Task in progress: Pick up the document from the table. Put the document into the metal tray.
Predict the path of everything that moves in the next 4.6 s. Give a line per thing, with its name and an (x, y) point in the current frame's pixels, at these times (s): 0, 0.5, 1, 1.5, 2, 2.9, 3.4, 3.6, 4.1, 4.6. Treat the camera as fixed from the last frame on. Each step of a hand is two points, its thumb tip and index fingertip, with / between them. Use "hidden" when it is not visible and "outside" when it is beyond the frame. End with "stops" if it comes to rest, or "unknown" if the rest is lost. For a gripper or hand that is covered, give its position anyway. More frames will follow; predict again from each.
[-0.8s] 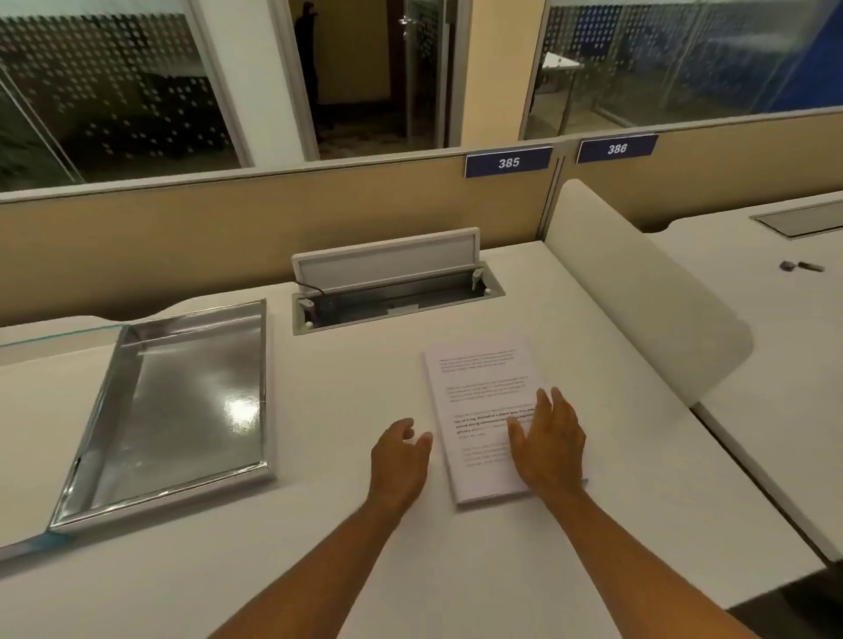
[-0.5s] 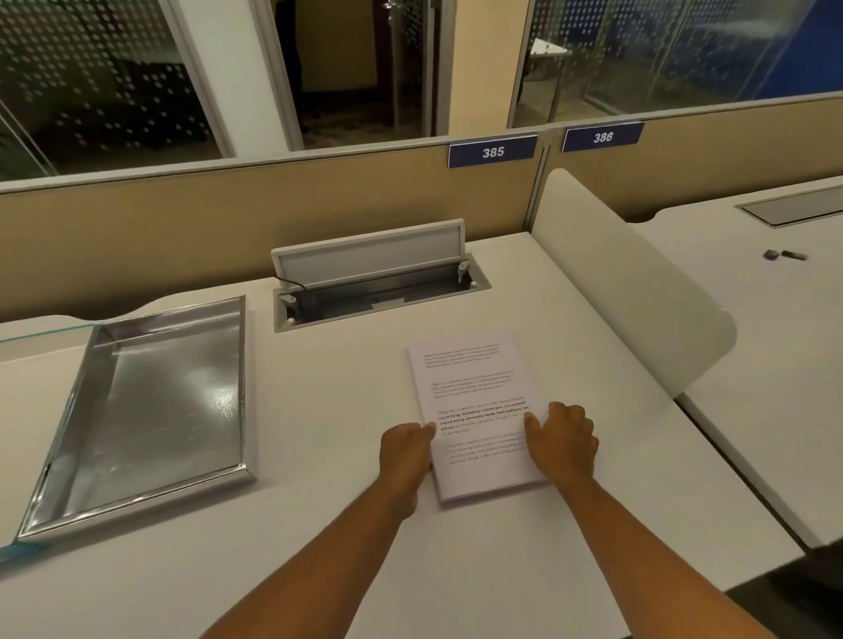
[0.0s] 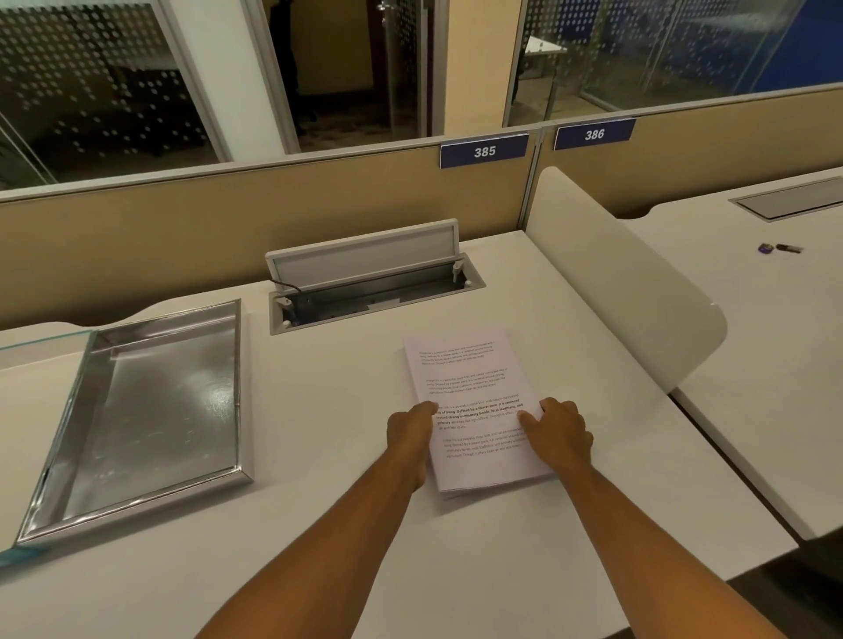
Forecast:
stack of printed paper: (474, 411) (474, 407) (476, 404) (468, 399) (369, 392) (327, 435) (342, 430) (326, 426) (175, 408) (154, 395)
left hand: (432, 411)/(437, 416) (422, 388)/(444, 402) (439, 411)/(444, 410) (416, 403)/(425, 392) (296, 440)/(307, 411) (258, 444)/(240, 407) (279, 483)/(264, 449) (263, 482)/(258, 450) (94, 450)/(110, 435) (89, 423)/(107, 414)
right hand: (523, 412)/(542, 415) (522, 412)/(540, 419) (521, 413)/(539, 427) (523, 389)/(517, 407) (433, 388)/(429, 372) (392, 409)/(397, 373) (406, 450)/(397, 427) (392, 437)/(382, 426) (236, 402)/(240, 405) (196, 381)/(215, 388)

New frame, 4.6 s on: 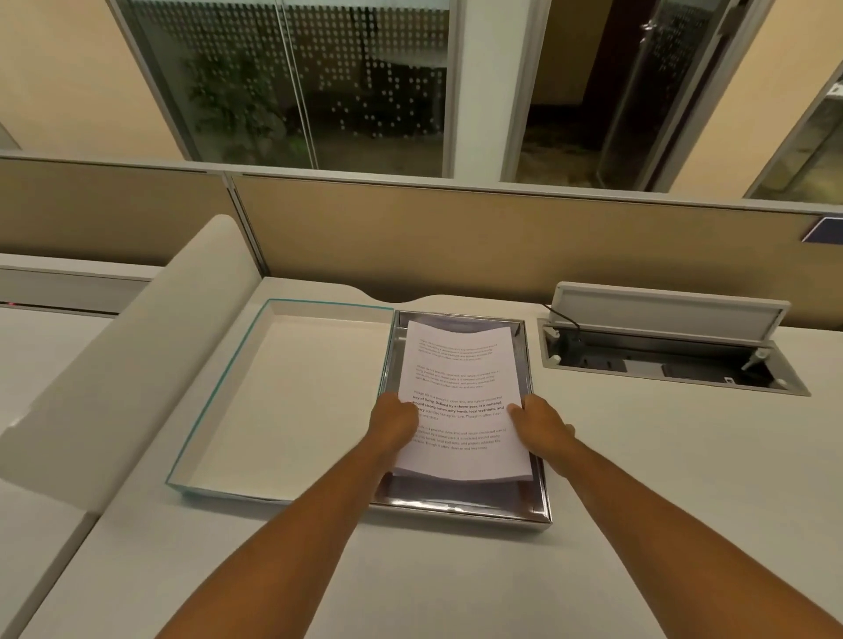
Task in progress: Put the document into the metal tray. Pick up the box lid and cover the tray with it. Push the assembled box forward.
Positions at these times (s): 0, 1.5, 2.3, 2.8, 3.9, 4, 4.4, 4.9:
teal and white box lid: (292, 399) (292, 399) (315, 345) (431, 364) (456, 398) stops
shiny metal tray: (462, 422) (462, 422) (462, 422) (488, 484) (474, 510) (460, 509) (454, 509) hidden
left hand: (410, 406)/(413, 398) (281, 485)/(233, 512) (325, 444)/(272, 401) (430, 472)/(417, 411) (445, 495)/(419, 438) (393, 442)/(363, 425) (368, 444)/(382, 466) (367, 459)/(372, 455)
right hand: (508, 403)/(512, 412) (469, 510)/(481, 478) (476, 516)/(481, 486) (537, 452)/(517, 440) (538, 477)/(540, 486) (537, 480)/(541, 493) (533, 478)/(537, 474) (533, 489)/(539, 475)

